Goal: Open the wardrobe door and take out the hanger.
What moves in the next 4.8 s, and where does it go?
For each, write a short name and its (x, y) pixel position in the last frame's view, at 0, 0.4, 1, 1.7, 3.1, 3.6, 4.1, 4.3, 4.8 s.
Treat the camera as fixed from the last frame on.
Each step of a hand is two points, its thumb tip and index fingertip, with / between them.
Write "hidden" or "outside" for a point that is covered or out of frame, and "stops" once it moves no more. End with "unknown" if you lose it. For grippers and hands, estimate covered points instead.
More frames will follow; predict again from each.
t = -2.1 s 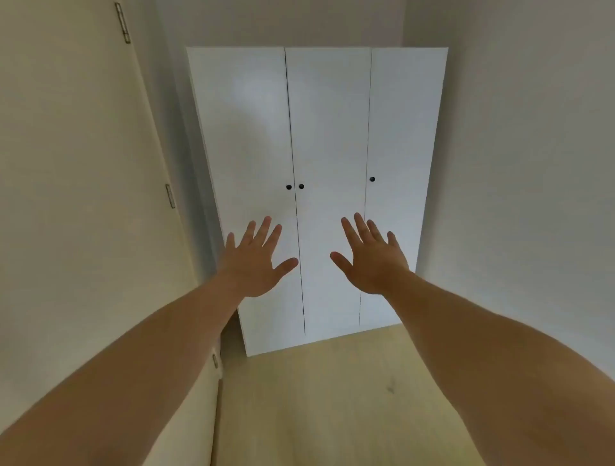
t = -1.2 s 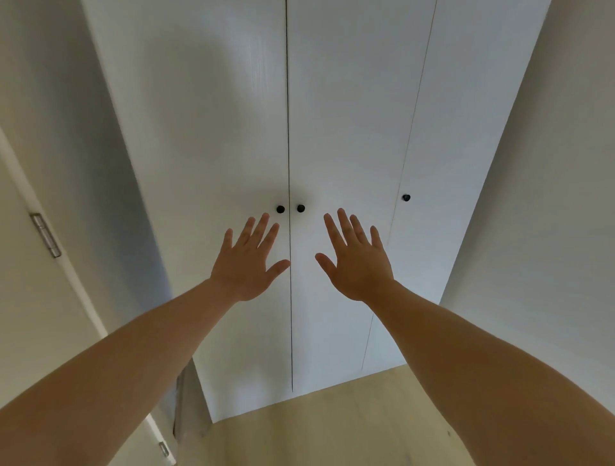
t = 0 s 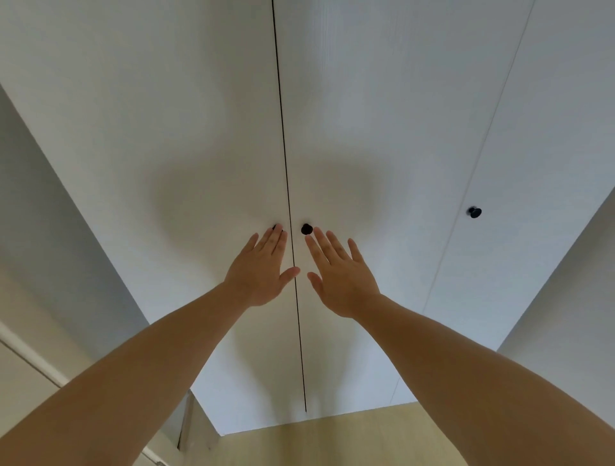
white wardrobe door with black knob: (187, 221) (190, 221) (194, 238) (189, 264) (39, 313) (26, 317) stops
left hand: (297, 265)/(282, 229) (293, 259)/(282, 223) (274, 270)/(281, 245) (238, 323)/(248, 298) outside outside (172, 321)/(186, 313) (234, 281)/(247, 277) (271, 234)/(280, 232)
right hand: (311, 271)/(313, 235) (318, 276)/(319, 240) (312, 277)/(316, 243) (270, 295)/(252, 293) outside outside (216, 280)/(208, 286) (272, 259)/(267, 259) (306, 225)/(303, 219)

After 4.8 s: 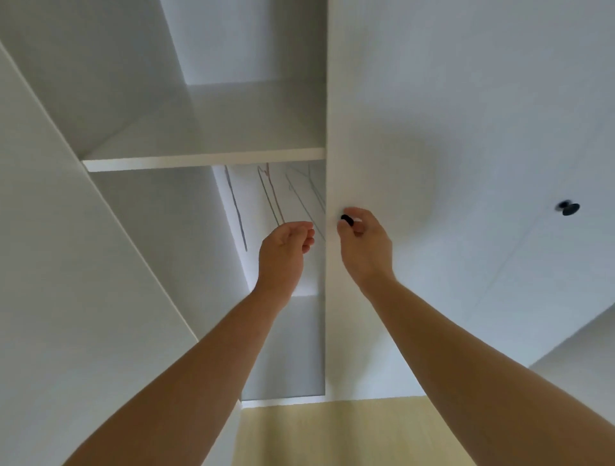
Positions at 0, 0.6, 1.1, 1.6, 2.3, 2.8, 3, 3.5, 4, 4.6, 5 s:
white wardrobe door with black knob: (437, 211) (403, 209) (446, 245) (536, 311) outside outside (501, 341) stops
left hand: (303, 229)/(314, 228) (322, 214)/(338, 216) (365, 272)/(383, 275) (480, 346)/(511, 365) outside outside outside (374, 323)/(385, 325) (253, 260)/(259, 265) (251, 228)/(251, 243) (260, 233)/(257, 242)
right hand: (347, 220)/(343, 211) (355, 230)/(344, 230) (405, 292)/(393, 287) (561, 390)/(546, 383) outside outside outside (443, 337)/(439, 317) (298, 288)/(302, 274) (296, 272)/(301, 267) (304, 274)/(308, 267)

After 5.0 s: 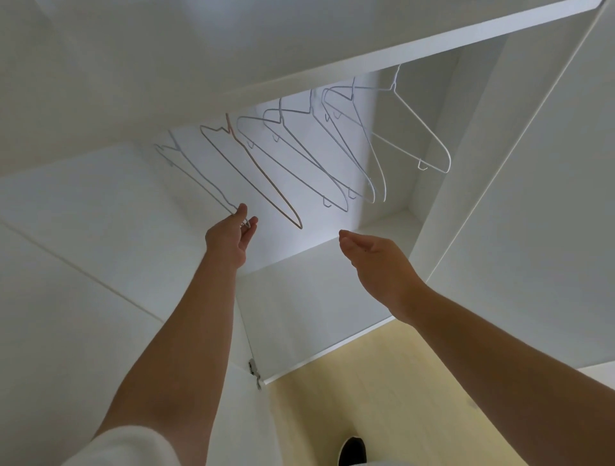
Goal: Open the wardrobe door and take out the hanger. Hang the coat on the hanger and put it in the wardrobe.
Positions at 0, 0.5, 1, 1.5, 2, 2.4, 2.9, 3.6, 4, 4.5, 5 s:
white wire hanger: (195, 176) (207, 177) (262, 235) (543, 403) hidden hidden hidden hidden hidden hidden hidden
left hand: (249, 207)/(246, 219) (262, 216)/(260, 224) (340, 304)/(320, 311) outside outside outside unknown
right hand: (344, 239)/(339, 229) (355, 240)/(349, 229) (433, 319)/(416, 295) outside unknown

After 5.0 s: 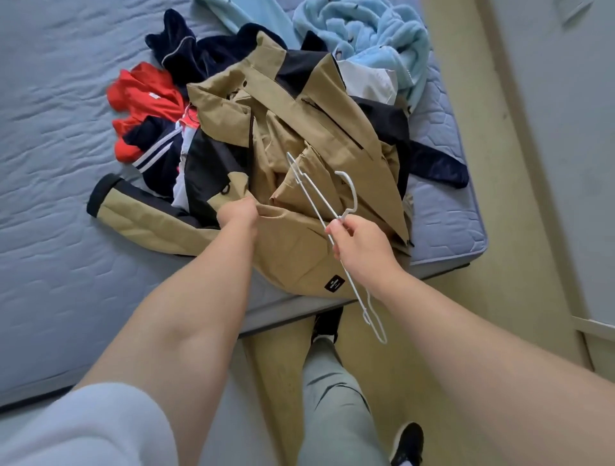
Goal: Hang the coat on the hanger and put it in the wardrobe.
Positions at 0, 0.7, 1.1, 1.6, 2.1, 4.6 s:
white wire hanger: (336, 231) (357, 240) (374, 247) (460, 324) outside hidden
tan and black coat: (288, 173) (289, 181) (276, 197) (292, 232) (328, 248) (468, 221)
left hand: (255, 201)/(246, 208) (249, 190)/(240, 197) (216, 178)/(204, 178) (257, 269)/(244, 272) (302, 372)/(287, 330) unknown
right hand: (337, 220)/(325, 234) (361, 222)/(340, 232) (361, 207)/(357, 242) (469, 254)/(429, 305) outside unknown

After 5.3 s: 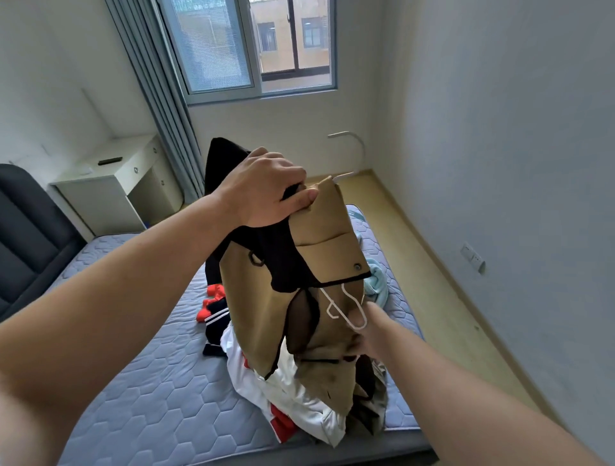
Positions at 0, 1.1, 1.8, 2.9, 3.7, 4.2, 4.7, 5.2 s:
white wire hanger: (332, 269) (272, 247) (288, 227) (555, 255) hidden hidden hidden hidden
tan and black coat: (293, 283) (271, 304) (289, 296) (484, 299) hidden hidden hidden hidden
left hand: (317, 188)/(293, 191) (254, 211)/(222, 235) (290, 196)/(253, 212) (553, 210)/(504, 235) unknown
right hand: (344, 313)/(338, 320) (330, 217)/(339, 221) (354, 221)/(362, 222) (539, 275)/(551, 277) unknown

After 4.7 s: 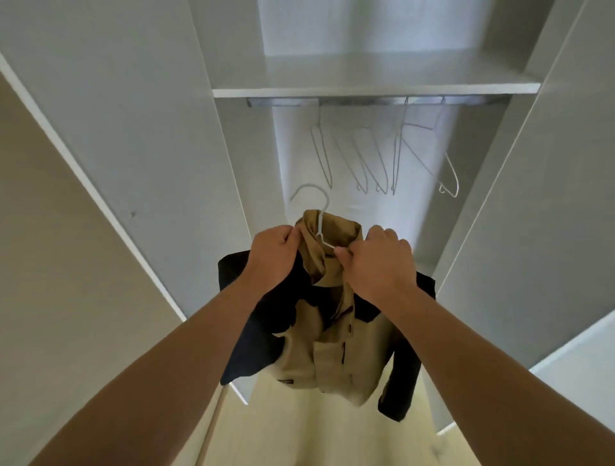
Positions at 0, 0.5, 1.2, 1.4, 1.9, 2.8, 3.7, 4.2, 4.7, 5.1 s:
white wire hanger: (322, 250) (314, 181) (298, 154) (300, 154) (308, 150) (359, 142) (368, 149) (361, 152) (361, 132) (364, 124)
tan and black coat: (322, 322) (317, 235) (306, 198) (305, 200) (306, 204) (363, 191) (367, 197) (362, 196) (355, 188) (355, 180)
bunch of wire hangers: (380, 159) (380, 159) (380, 159) (380, 159) (366, 147) (439, 143) (458, 140) (442, 145) stops
left hand: (294, 225)/(294, 249) (293, 167)/(296, 178) (297, 141)/(297, 152) (302, 141)/(302, 152) (309, 140)/(307, 153) (363, 127)/(360, 140) (374, 127)/(369, 140) (368, 129)/(363, 140) (364, 111)/(357, 125) (360, 123)/(365, 122)
right hand: (339, 244)/(359, 264) (324, 175)/(326, 190) (306, 166)/(305, 168) (331, 156)/(338, 156) (356, 181)/(353, 183) (438, 178)/(437, 181) (464, 175)/(471, 176) (369, 151)/(372, 165) (373, 162)/(375, 157) (379, 152)/(375, 152)

